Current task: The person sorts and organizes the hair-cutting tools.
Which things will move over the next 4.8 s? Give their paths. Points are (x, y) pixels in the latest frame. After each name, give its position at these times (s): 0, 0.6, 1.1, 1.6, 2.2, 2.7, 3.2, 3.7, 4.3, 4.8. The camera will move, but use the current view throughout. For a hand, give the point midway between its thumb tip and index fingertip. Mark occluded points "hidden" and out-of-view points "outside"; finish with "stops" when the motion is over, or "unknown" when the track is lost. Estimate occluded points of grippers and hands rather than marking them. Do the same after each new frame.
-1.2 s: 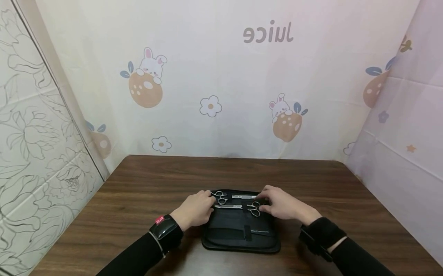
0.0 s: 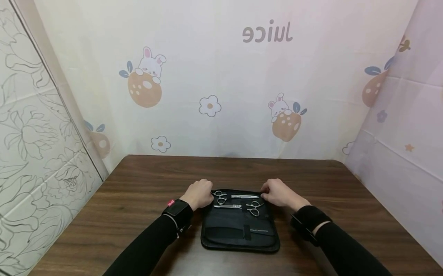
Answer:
black zippered tool case: (241, 220) (241, 219) (240, 220) (240, 220) (240, 219) (239, 215) (238, 208) (238, 202) (237, 197) (236, 193)
left hand: (215, 196) (215, 195) (216, 194) (218, 192) (219, 193) (220, 188) (220, 182) (219, 177) stops
right hand: (268, 196) (268, 195) (267, 195) (267, 193) (267, 195) (267, 191) (267, 182) (267, 179) stops

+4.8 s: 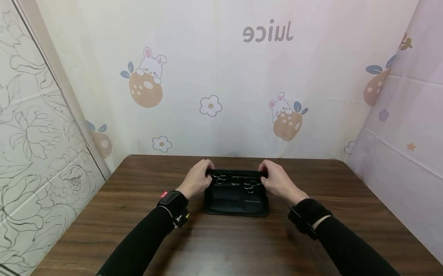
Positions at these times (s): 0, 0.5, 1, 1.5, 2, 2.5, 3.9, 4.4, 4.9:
black zippered tool case: (237, 192) (237, 195) (237, 198) stops
left hand: (218, 174) (222, 177) (229, 184) (232, 194) (234, 199) (236, 202) stops
right hand: (267, 176) (266, 178) (265, 185) (259, 194) (258, 201) (257, 204) (277, 197) stops

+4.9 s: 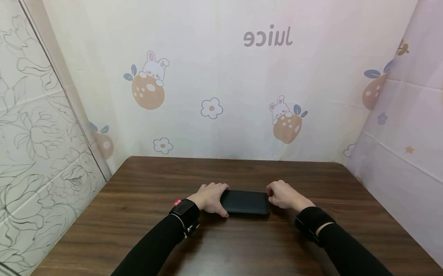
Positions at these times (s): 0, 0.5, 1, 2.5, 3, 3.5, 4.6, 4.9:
right hand: (276, 199) (283, 204) (276, 200) (279, 209) (280, 211) (280, 212) (281, 216) (281, 217)

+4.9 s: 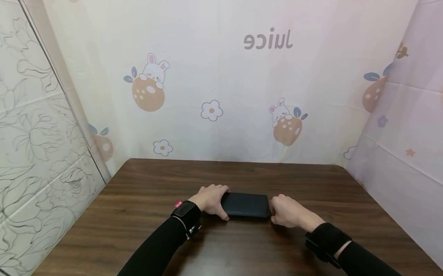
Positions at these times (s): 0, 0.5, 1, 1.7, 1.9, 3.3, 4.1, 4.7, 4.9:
right hand: (281, 220) (279, 222) (279, 223) (279, 225) (279, 225) (274, 228) (270, 227) stops

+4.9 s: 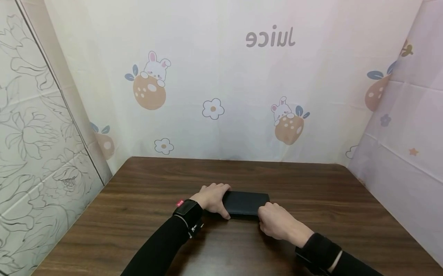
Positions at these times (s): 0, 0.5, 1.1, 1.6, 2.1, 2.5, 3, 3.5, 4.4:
right hand: (270, 226) (270, 227) (264, 226) (261, 225) (259, 224) (261, 226) (260, 226) (258, 225) (256, 226)

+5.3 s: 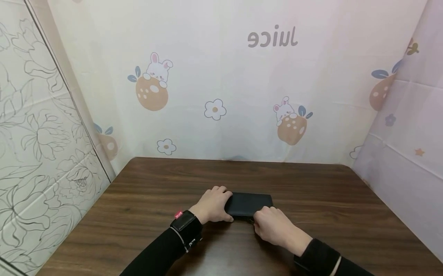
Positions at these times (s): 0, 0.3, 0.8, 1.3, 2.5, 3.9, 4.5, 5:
left hand: (240, 208) (244, 215) (253, 226) (257, 226) (251, 229) stops
right hand: (265, 229) (264, 229) (263, 229) (261, 230) (263, 208) stops

